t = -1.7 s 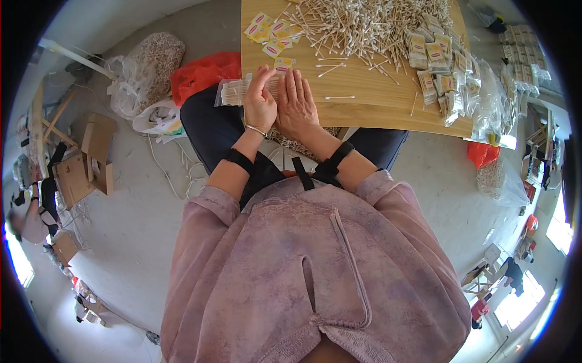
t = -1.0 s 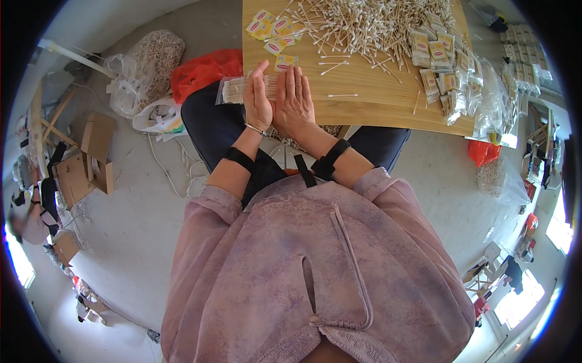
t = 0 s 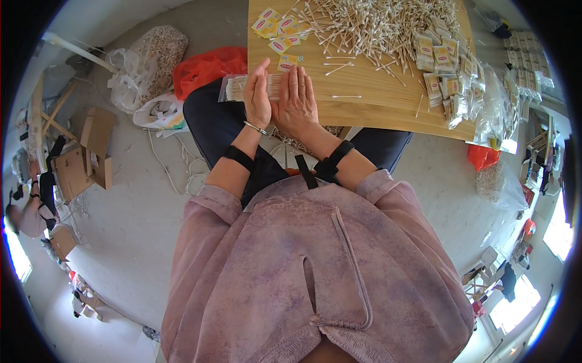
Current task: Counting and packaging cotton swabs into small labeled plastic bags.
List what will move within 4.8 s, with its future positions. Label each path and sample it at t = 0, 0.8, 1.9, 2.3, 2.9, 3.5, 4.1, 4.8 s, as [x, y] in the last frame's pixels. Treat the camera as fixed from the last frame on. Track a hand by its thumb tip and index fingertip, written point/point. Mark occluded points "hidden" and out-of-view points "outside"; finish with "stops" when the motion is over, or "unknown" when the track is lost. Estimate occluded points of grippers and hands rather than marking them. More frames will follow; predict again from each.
small clear plastic bag of swabs: [236, 88] [250, 88] [247, 88] [253, 88] [253, 88] [250, 87] [245, 88] [244, 88]
bunch of cotton swabs: [274, 86] [265, 87] [255, 87] [259, 87] [258, 86] [257, 86] stops
left hand: [259, 74]/[265, 60] [242, 100]/[252, 65] [236, 72]/[246, 68] [244, 74]/[249, 74] [244, 75]/[253, 76] [241, 73]/[248, 74] [225, 74]/[249, 70] [224, 75]/[247, 68]

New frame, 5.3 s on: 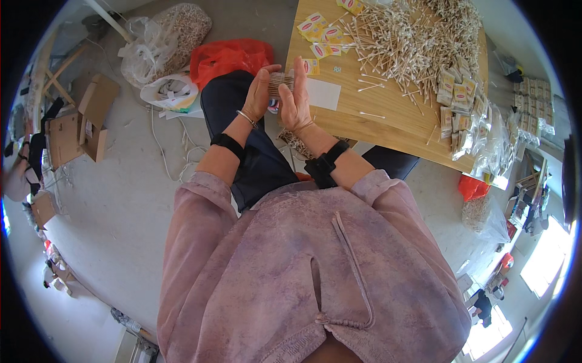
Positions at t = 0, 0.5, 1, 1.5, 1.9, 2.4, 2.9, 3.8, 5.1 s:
yellow paper label: [311, 66] [311, 66] [312, 69] [313, 72] [315, 73] [313, 70] [294, 90] [302, 81] [290, 87]
left hand: [263, 68]/[280, 67] [263, 67]/[279, 64] [266, 67]/[265, 59] [260, 68]/[254, 61] [265, 65]/[261, 76] [271, 65]/[266, 78] [273, 65]/[271, 76] stops
right hand: [282, 88]/[301, 60] [286, 86]/[301, 59] [317, 77]/[316, 69] [314, 76]/[313, 66] [313, 76]/[315, 65] [311, 72]/[318, 61] [300, 82]/[301, 80] [310, 76]/[310, 73] [294, 80]/[299, 84]

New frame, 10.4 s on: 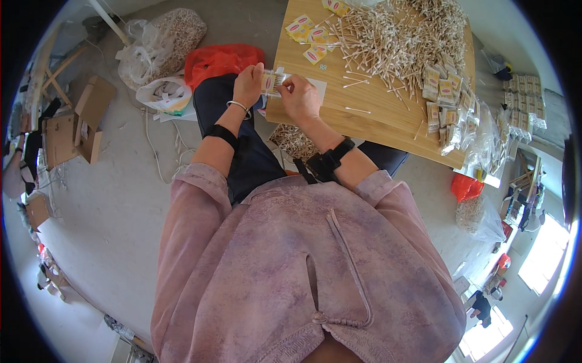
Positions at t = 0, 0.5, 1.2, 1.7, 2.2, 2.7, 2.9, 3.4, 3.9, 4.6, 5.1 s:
bunch of cotton swabs: hidden hidden [337, 78] [322, 94] [328, 96] [330, 97] [329, 97] [329, 99] [331, 100] [325, 95] [318, 90]
left hand: [261, 63]/[258, 76] [260, 63]/[249, 61] [320, 100]/[320, 77] [316, 101]/[319, 86] [318, 101]/[317, 95] [319, 102]/[318, 96] [320, 103]/[318, 97] [320, 105]/[324, 93] [322, 106]/[324, 98] [323, 103]/[317, 71] [321, 102]/[316, 70]
right hand: [280, 88]/[286, 88] [316, 94]/[328, 81] [345, 79]/[353, 72] [330, 74]/[339, 68] [345, 74]/[346, 73] [343, 88]/[342, 85] [338, 94]/[335, 87] [344, 81]/[357, 76] [351, 65]/[358, 66] [332, 105]/[340, 86] [323, 80]/[318, 70]

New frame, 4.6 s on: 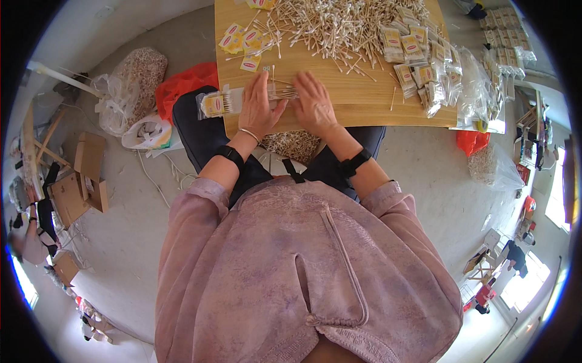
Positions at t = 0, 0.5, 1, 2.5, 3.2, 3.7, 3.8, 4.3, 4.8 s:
left hand: [284, 101]/[266, 73] [283, 100]/[265, 72] [270, 96]/[257, 71] [251, 88]/[246, 70] stops
right hand: [293, 101]/[295, 79] [277, 78]/[269, 70] [296, 92]/[297, 73] [289, 86]/[287, 65] [300, 79]/[294, 67] [291, 86]/[291, 72] [294, 93]/[292, 83] [295, 98]/[295, 92] [283, 95]/[284, 92]

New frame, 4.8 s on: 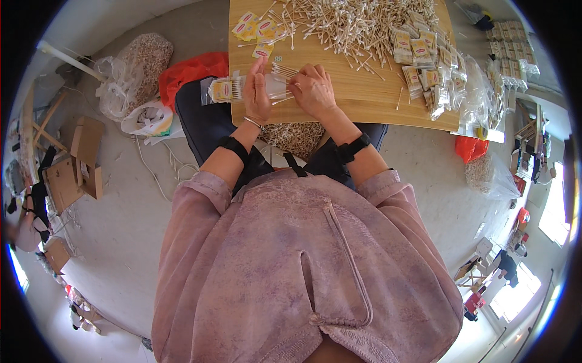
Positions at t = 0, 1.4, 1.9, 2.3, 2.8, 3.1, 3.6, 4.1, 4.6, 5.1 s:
single cotton swab: hidden hidden hidden hidden hidden hidden hidden [293, 47] [290, 49] [289, 71]
right hand: [291, 87]/[293, 84] [286, 92]/[290, 71] [280, 111]/[281, 82] [278, 95]/[280, 68] [295, 77]/[302, 58] [296, 81]/[301, 61] [289, 53]/[300, 44] [308, 45]/[315, 47] [298, 52]/[300, 47] [307, 69]/[300, 59]

